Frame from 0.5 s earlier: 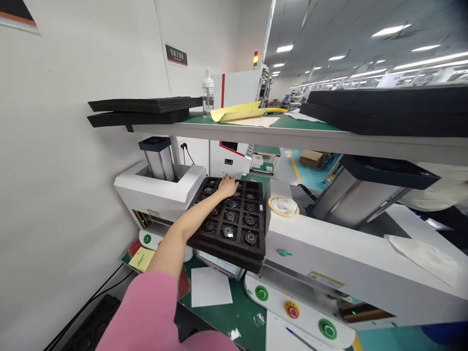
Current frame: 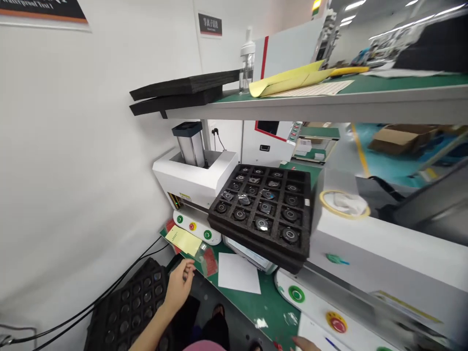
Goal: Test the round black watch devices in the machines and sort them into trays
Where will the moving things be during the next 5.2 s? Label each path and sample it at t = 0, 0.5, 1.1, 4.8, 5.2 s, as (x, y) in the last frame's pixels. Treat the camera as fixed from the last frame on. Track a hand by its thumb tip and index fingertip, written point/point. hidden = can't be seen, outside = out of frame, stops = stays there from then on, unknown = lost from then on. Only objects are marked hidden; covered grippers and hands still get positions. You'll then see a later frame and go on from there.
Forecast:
black foam tray of watches: (132, 310) (132, 310) outside outside outside
round black watch: hidden hidden hidden (173, 321) outside
left hand: (192, 270)/(197, 268) (174, 310)/(179, 308) (121, 319)/(115, 318) (168, 320)/(181, 315) outside

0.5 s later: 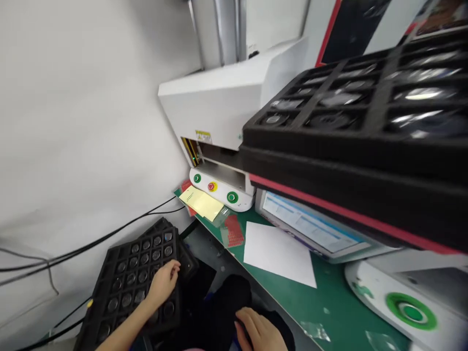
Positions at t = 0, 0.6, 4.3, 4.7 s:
black foam tray of watches: (135, 291) (141, 288) outside outside
round black watch: hidden hidden (167, 282) outside
left hand: (174, 268)/(180, 267) (123, 262)/(119, 260) (158, 279)/(180, 276) outside

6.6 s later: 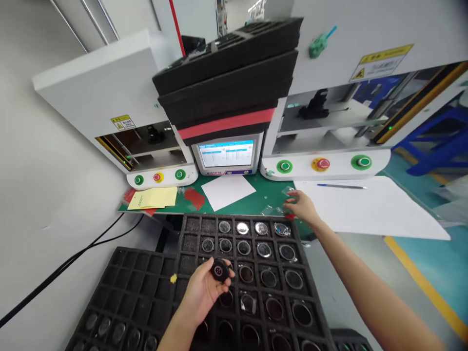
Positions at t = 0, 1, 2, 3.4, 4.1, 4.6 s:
round black watch: hidden hidden (161, 284) (212, 279) (242, 300) (240, 298)
left hand: (218, 256)/(228, 264) (184, 285)/(183, 279) (148, 281)/(167, 275) (206, 292)/(213, 258) (240, 323)/(240, 267) (228, 286)/(246, 278)

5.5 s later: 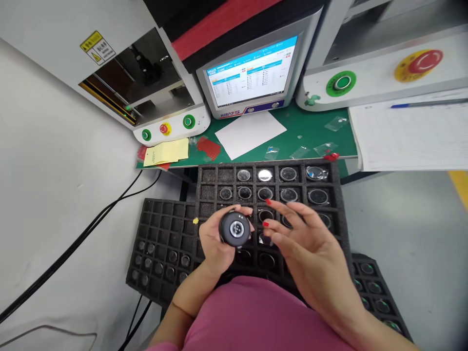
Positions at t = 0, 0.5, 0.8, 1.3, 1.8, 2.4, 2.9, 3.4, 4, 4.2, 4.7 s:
round black watch: (235, 229) (258, 243) (261, 249) (261, 252) (261, 251) (260, 249) (259, 251) (266, 236) (256, 235) (262, 240) (273, 242)
left hand: (228, 249)/(240, 209) (278, 292)/(260, 221) (285, 294)/(267, 226) (285, 284)/(267, 233) (282, 278)/(267, 229) (283, 275)/(269, 233) (280, 274)/(267, 232) (254, 243)/(280, 224) (265, 235)/(272, 239) (270, 243)/(276, 241) (281, 251)/(285, 246)
right hand: (271, 232)/(286, 208) (276, 246)/(298, 220) (275, 255)/(294, 225) (273, 257)/(291, 226) (272, 256)/(290, 227) (272, 255)/(292, 223) (270, 255)/(285, 220) (289, 236)/(286, 203) (266, 229)/(262, 216) (266, 232)/(264, 217) (277, 233)/(285, 229)

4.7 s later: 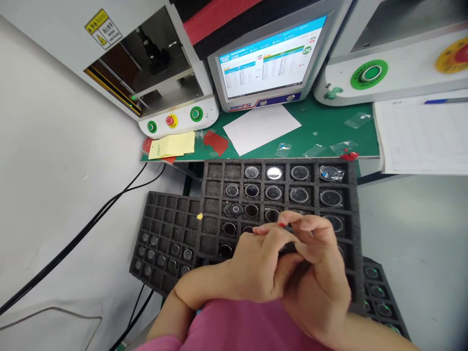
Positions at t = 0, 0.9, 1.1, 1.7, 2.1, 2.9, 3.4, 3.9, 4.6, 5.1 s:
round black watch: (235, 210) (235, 210) (235, 210) (235, 210) (235, 210) (256, 220) (267, 253) (258, 257) (286, 275) (242, 227)
round black watch: (288, 246) (292, 258) (298, 261) (273, 233) (242, 228) (236, 233) stops
left hand: (297, 256)/(300, 250) (287, 241)/(289, 254) (303, 257)/(300, 262) (274, 225)/(277, 231) (247, 228)/(246, 226) (266, 232)/(254, 209) (283, 288)/(267, 232) (273, 312)/(268, 238) (304, 340)/(298, 250) (253, 242)/(245, 210)
right hand: (293, 236)/(304, 233) (295, 235)/(294, 220) (295, 238)/(296, 221) (311, 211)/(319, 205) (324, 212)/(347, 214) (277, 229)/(300, 218) (277, 243)/(281, 213) (285, 239)/(309, 232) (299, 233)/(342, 219) (363, 143)/(382, 143)

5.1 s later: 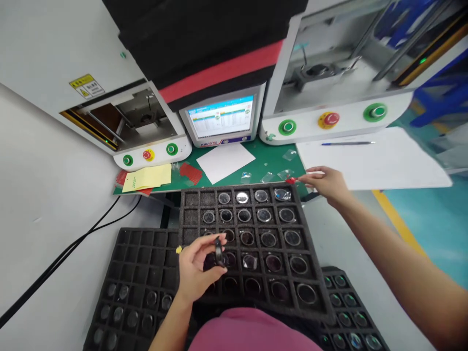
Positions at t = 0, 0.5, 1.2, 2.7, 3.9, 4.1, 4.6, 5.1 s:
round black watch: (219, 253) (198, 247) (174, 174) (172, 174) hidden hidden hidden outside
left hand: (230, 267)/(221, 236) (207, 261)/(197, 238) (180, 170)/(176, 171) (178, 169)/(176, 172) unknown
right hand: (297, 175)/(307, 175) (294, 164)/(302, 171) (187, 181)/(187, 179) (176, 174)/(184, 174) (297, 277)/(286, 266) (311, 280)/(298, 270) (316, 269)/(303, 271) (330, 259)/(314, 262)

